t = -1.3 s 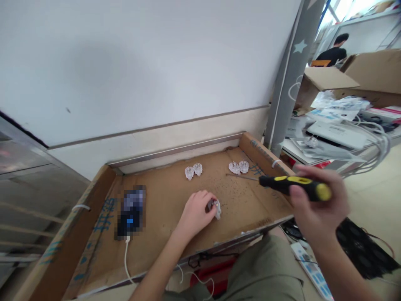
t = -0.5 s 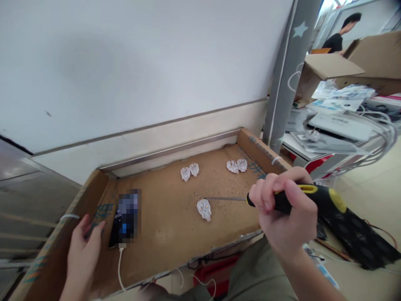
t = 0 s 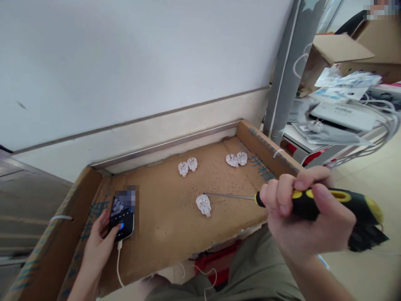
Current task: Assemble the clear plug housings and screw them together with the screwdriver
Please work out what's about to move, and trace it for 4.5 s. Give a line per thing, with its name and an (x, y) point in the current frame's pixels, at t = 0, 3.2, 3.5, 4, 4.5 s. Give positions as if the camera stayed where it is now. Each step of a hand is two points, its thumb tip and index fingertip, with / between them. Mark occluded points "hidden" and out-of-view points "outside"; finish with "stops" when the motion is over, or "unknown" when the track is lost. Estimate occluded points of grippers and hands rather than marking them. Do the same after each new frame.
black and yellow screwdriver: (273, 200) (282, 225) (277, 225) (254, 194) (196, 165)

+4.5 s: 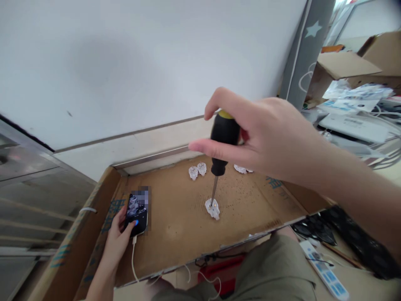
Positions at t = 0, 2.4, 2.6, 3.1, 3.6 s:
black and yellow screwdriver: (219, 161) (216, 153) stops
left hand: (133, 218)/(125, 206) (134, 218)/(127, 207) (134, 219)/(126, 207) (134, 219)/(125, 207) (131, 215)/(117, 205)
right hand: (196, 143)/(208, 128) (206, 138)/(219, 118) (207, 138)/(211, 127) (210, 139)/(214, 124) (216, 133)/(210, 125)

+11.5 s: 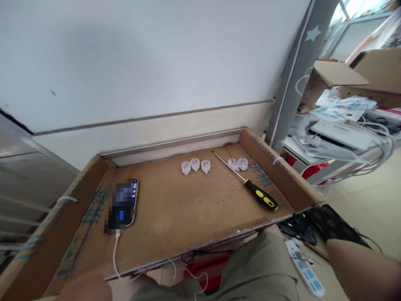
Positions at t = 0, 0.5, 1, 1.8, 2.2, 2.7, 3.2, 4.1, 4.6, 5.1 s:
black and yellow screwdriver: (248, 184) (248, 184) (248, 184) (248, 184) (248, 186) (281, 179) (284, 180) hidden hidden (273, 184)
clear plug housing: (233, 165) (233, 165) (233, 165) (217, 179) (217, 188) (217, 188) (217, 188) (218, 190) stops

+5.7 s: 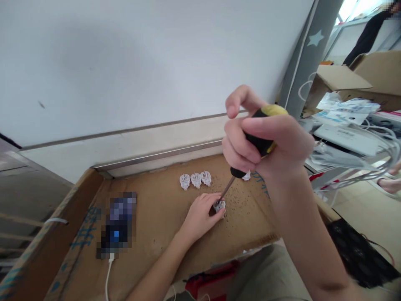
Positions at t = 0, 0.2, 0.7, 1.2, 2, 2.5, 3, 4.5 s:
black and yellow screwdriver: (241, 166) (230, 157) (226, 154) (226, 159) (230, 158) (233, 157) (233, 160) (238, 154)
left hand: (222, 210)/(225, 201) (222, 210)/(223, 200) (220, 205)/(223, 199) (221, 206)/(222, 199) (226, 218)/(223, 197) (223, 207)/(224, 198) (222, 206)/(223, 198) (223, 208)/(221, 193)
right hand: (240, 126)/(241, 125) (223, 98)/(246, 120) (200, 123)/(199, 135) (209, 145)/(212, 134) (228, 152)/(207, 125) (243, 145)/(213, 137) (246, 148)/(213, 134) (269, 135)/(241, 133)

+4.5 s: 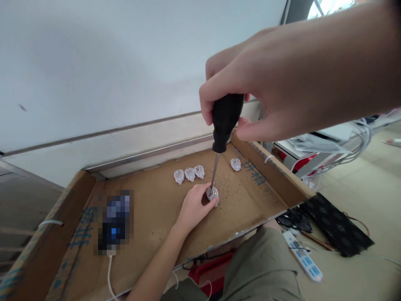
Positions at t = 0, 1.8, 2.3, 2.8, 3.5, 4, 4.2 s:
black and yellow screwdriver: (220, 142) hidden hidden (225, 151) (223, 154) stops

